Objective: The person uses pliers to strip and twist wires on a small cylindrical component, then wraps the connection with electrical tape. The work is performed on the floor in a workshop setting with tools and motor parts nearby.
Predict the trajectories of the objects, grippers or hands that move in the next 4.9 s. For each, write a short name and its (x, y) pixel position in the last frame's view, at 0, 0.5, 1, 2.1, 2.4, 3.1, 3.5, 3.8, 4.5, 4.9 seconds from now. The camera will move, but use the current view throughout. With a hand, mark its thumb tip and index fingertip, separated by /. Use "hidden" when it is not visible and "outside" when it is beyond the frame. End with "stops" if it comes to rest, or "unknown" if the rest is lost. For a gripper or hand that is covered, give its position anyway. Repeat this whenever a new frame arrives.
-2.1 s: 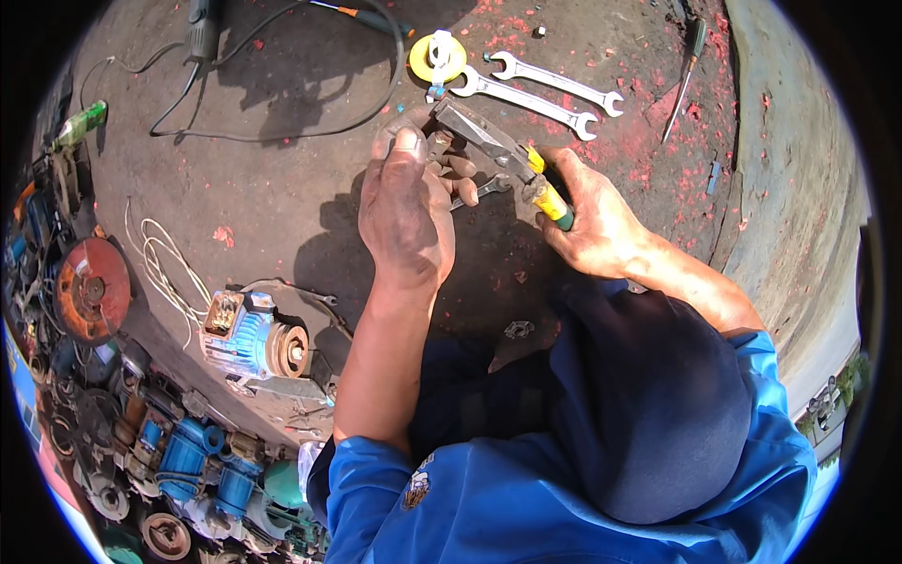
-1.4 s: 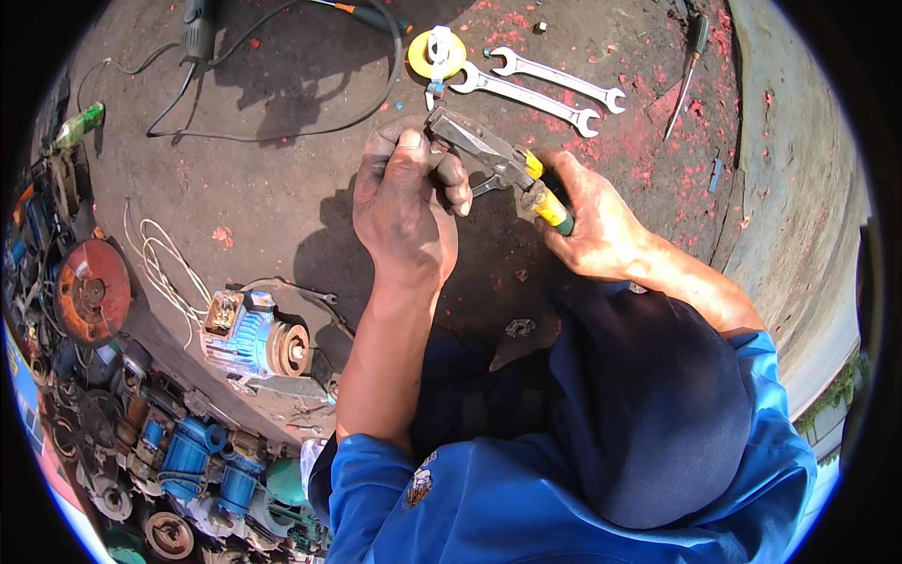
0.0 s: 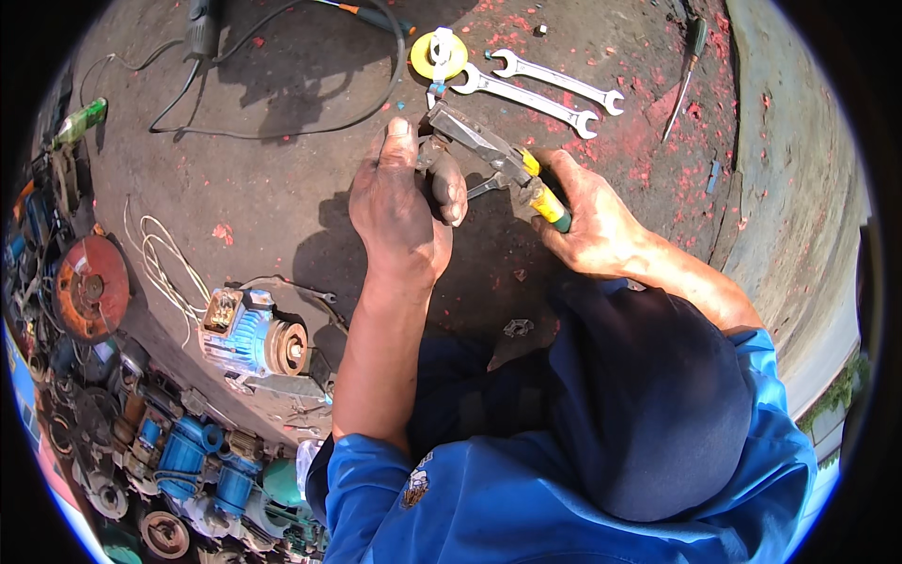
pliers with yellow and green handles: (509, 161) (514, 157) (513, 159) (519, 163) (520, 160) (522, 162) (518, 190) (521, 199) (524, 173) (553, 146)
small cylindrical metal fitting: (428, 149) (442, 131) (445, 137) (454, 138) (454, 136) (457, 137) (444, 141) (461, 145) (445, 165) (438, 171)
left hand: (402, 138)/(428, 128) (419, 128)/(440, 128) (438, 143)/(445, 130) (442, 151)/(447, 130) (450, 149)/(447, 126) (450, 154)/(448, 126) (472, 139)/(448, 117) (486, 151)/(460, 129) (467, 176)/(463, 151) (464, 188)/(446, 157)
right hand: (545, 221)/(532, 159) (545, 218)/(538, 155) (549, 216)/(542, 158) (552, 225)/(545, 165) (552, 221)/(547, 159) (553, 224)/(548, 170) (552, 275)/(491, 238) (572, 278)/(494, 260) (556, 215)/(545, 149) (579, 198)/(560, 116)

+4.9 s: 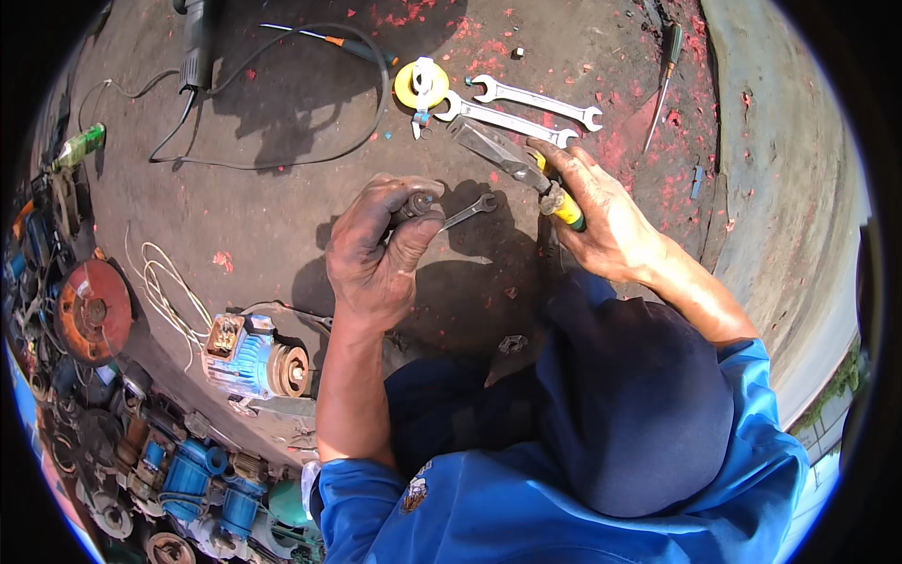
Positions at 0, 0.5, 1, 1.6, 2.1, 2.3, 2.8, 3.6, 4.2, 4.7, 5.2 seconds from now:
pliers with yellow and green handles: (528, 171) (491, 244) (461, 296) (477, 340) (483, 319) (481, 319) (475, 335) (479, 332) stops
small cylindrical metal fitting: (419, 206) (377, 307) (375, 336) (405, 379) (386, 362) (384, 364) (398, 375) (404, 370) stops
left hand: (442, 221)/(425, 192) (391, 327)/(374, 300) (379, 347)/(358, 325) (410, 394)/(385, 379) (390, 381)/(376, 339) (407, 380)/(381, 343) (403, 389)/(382, 376) (411, 386)/(384, 374) stops
right hand: (557, 219)/(533, 142) (567, 224)/(533, 213) (534, 280)/(478, 254) (536, 322)/(487, 284) (550, 297)/(493, 265) (553, 293)/(492, 262) (543, 301)/(488, 271) (542, 306)/(491, 270) (546, 304)/(491, 270) (547, 305)/(491, 271) (554, 304)/(495, 269)

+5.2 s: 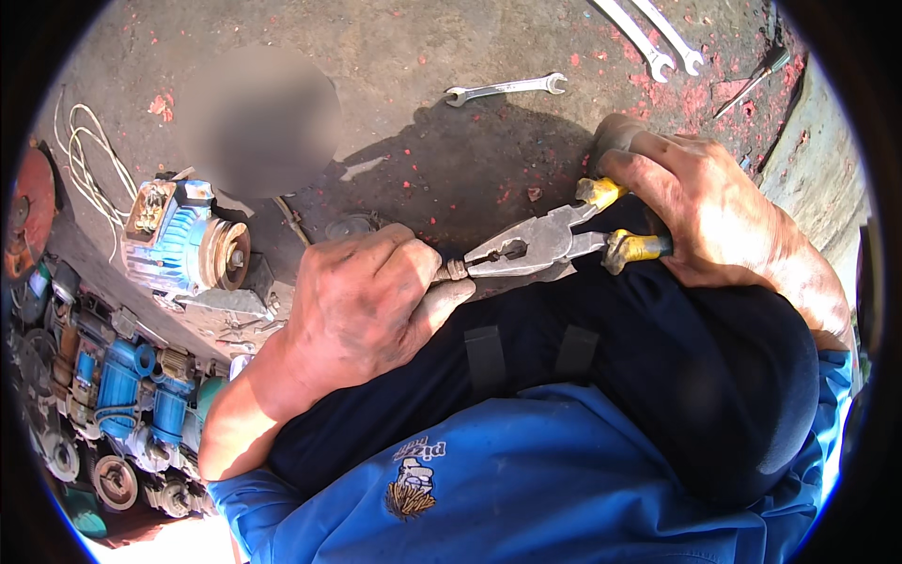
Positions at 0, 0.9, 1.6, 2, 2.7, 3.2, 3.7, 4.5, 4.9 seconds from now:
pliers with yellow and green handles: (560, 237) (560, 231) (561, 233) (561, 229) (561, 234) (563, 239) (582, 205) (559, 195) (560, 184)
small cylindrical metal fitting: (450, 271) (450, 263) (450, 265) (451, 259) (450, 267) (454, 271) (424, 254) (439, 237) (459, 234)
left hand: (450, 293)/(420, 276) (450, 284)/(419, 270) (458, 286)/(424, 266) (454, 278)/(418, 266) (450, 291)/(422, 269) (460, 290)/(425, 274) (462, 278)/(433, 227) (460, 265)/(434, 238) (477, 259)/(444, 233)
right hand: (653, 232)/(613, 164) (653, 229)/(614, 163) (650, 234)/(617, 165) (656, 227)/(618, 161) (652, 215)/(617, 168) (654, 232)/(616, 166) (623, 220)/(601, 150) (659, 175)/(620, 113) (650, 189)/(617, 134)

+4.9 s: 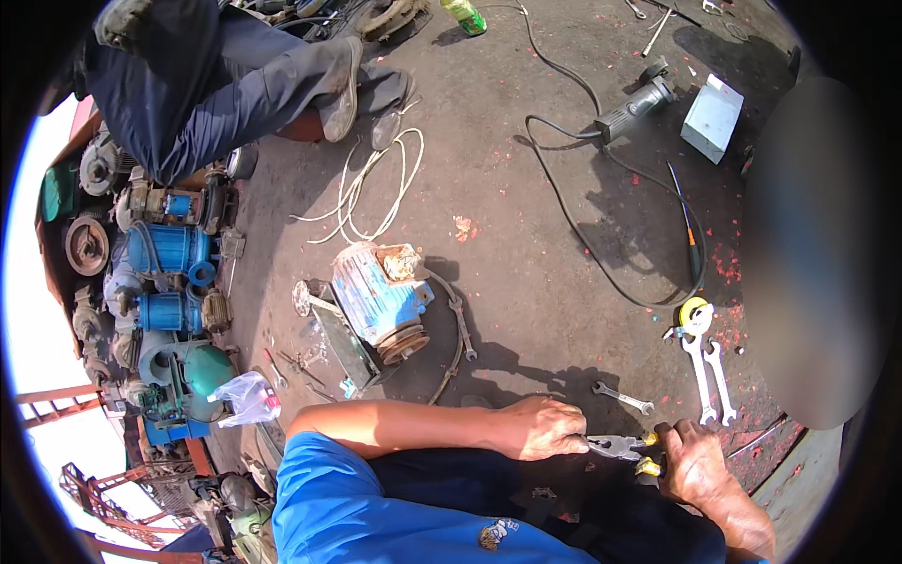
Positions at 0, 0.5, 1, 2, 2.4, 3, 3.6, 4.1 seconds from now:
pliers with yellow and green handles: (626, 448) (640, 424) (602, 411) (591, 408) (590, 406) (587, 410) (584, 410) (579, 412)
small cylindrical metal fitting: (579, 440) (582, 416) (527, 405) (517, 400) (521, 401) (516, 403) stops
left hand: (582, 452)/(570, 437) (579, 434)/(570, 416) (524, 419)/(512, 403) (518, 413)/(507, 405) (520, 415)/(512, 403) (516, 418)/(511, 402) (510, 416)/(514, 407) (516, 422)/(518, 413)
right hand: (664, 467)/(664, 434) (683, 445)/(678, 414) (638, 435)/(635, 399) (620, 430)/(608, 392) (621, 427)/(608, 389) (614, 427)/(607, 393) (613, 431)/(606, 395) (607, 428)/(598, 396)

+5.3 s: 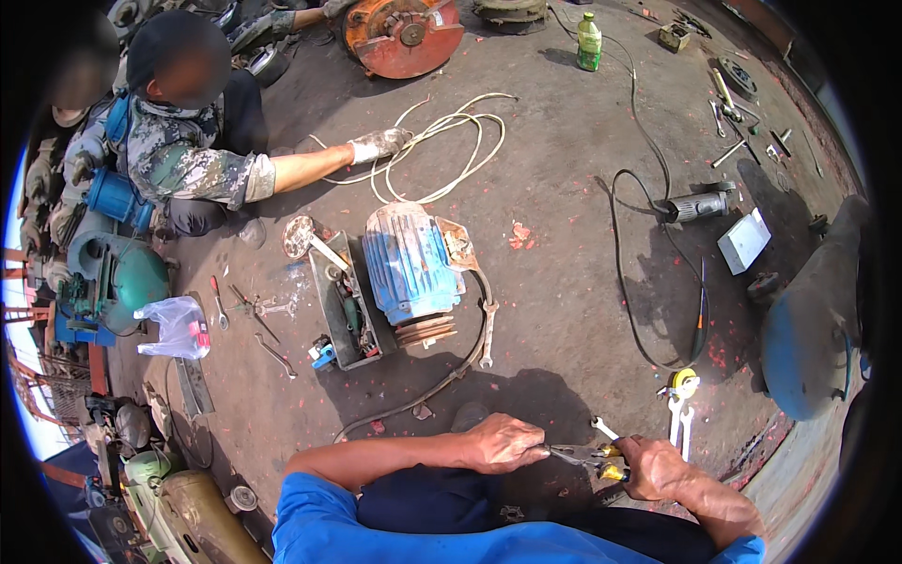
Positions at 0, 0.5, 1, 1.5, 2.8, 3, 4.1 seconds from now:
pliers with yellow and green handles: (591, 457) (592, 461) (598, 458) (600, 453) (606, 451) (613, 439) (611, 440)
small cylindrical metal fitting: (541, 447) (539, 452) (543, 449) (547, 441) (548, 440) (564, 428) (559, 428)
left hand: (543, 457)/(525, 448) (541, 461)/(525, 452) (543, 463)/(538, 448) (545, 455)/(544, 437) (549, 456)/(552, 422) (549, 349)/(535, 287) (557, 444)/(553, 427)
right hand: (625, 479)/(620, 448) (627, 478)/(621, 450) (629, 478)/(626, 446) (631, 473)/(631, 446) (631, 466)/(630, 439) (639, 460)/(640, 432) (637, 460)/(636, 429)

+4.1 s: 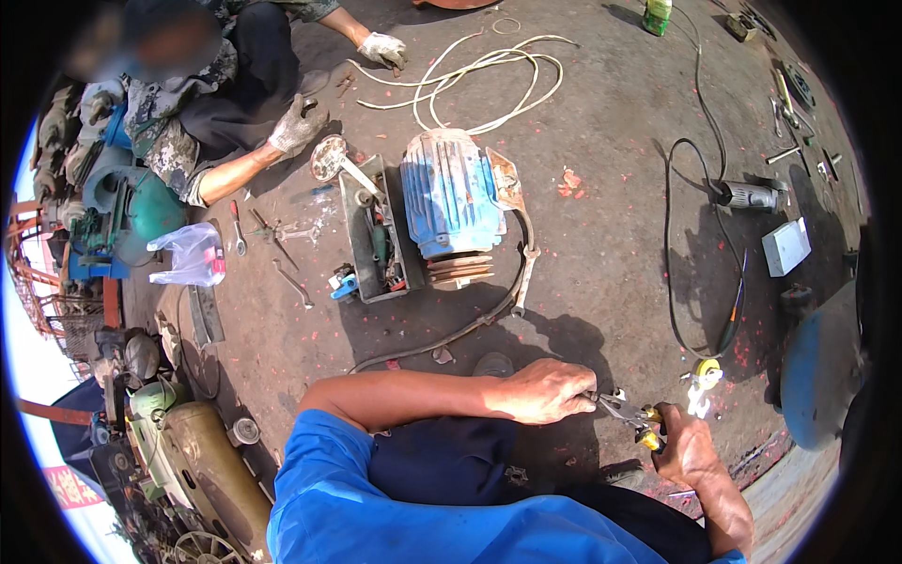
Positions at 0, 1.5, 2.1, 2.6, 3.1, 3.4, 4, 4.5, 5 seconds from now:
pliers with yellow and green handles: (636, 417) (624, 442) (630, 422) (631, 422) (633, 422) (632, 424) (617, 448) (615, 453) (676, 428)
small cylindrical metal fitting: (589, 396) (578, 418) (583, 402) (583, 400) (586, 401) (584, 402) (575, 423) (571, 433) (538, 407)
left hand: (585, 413)/(583, 394) (577, 430)/(559, 415) (580, 413)/(577, 400) (584, 415)/(570, 400) (585, 417)/(577, 403) (585, 411)/(570, 405) (575, 432)/(562, 418) (560, 440)/(562, 423) (540, 419)/(539, 407)
right hand: (657, 444)/(662, 411) (652, 456)/(651, 429) (653, 455)/(657, 421) (657, 452)/(660, 420) (656, 450)/(661, 420) (652, 451)/(659, 419) (654, 461)/(657, 427) (649, 466)/(655, 435) (680, 451)/(685, 425)

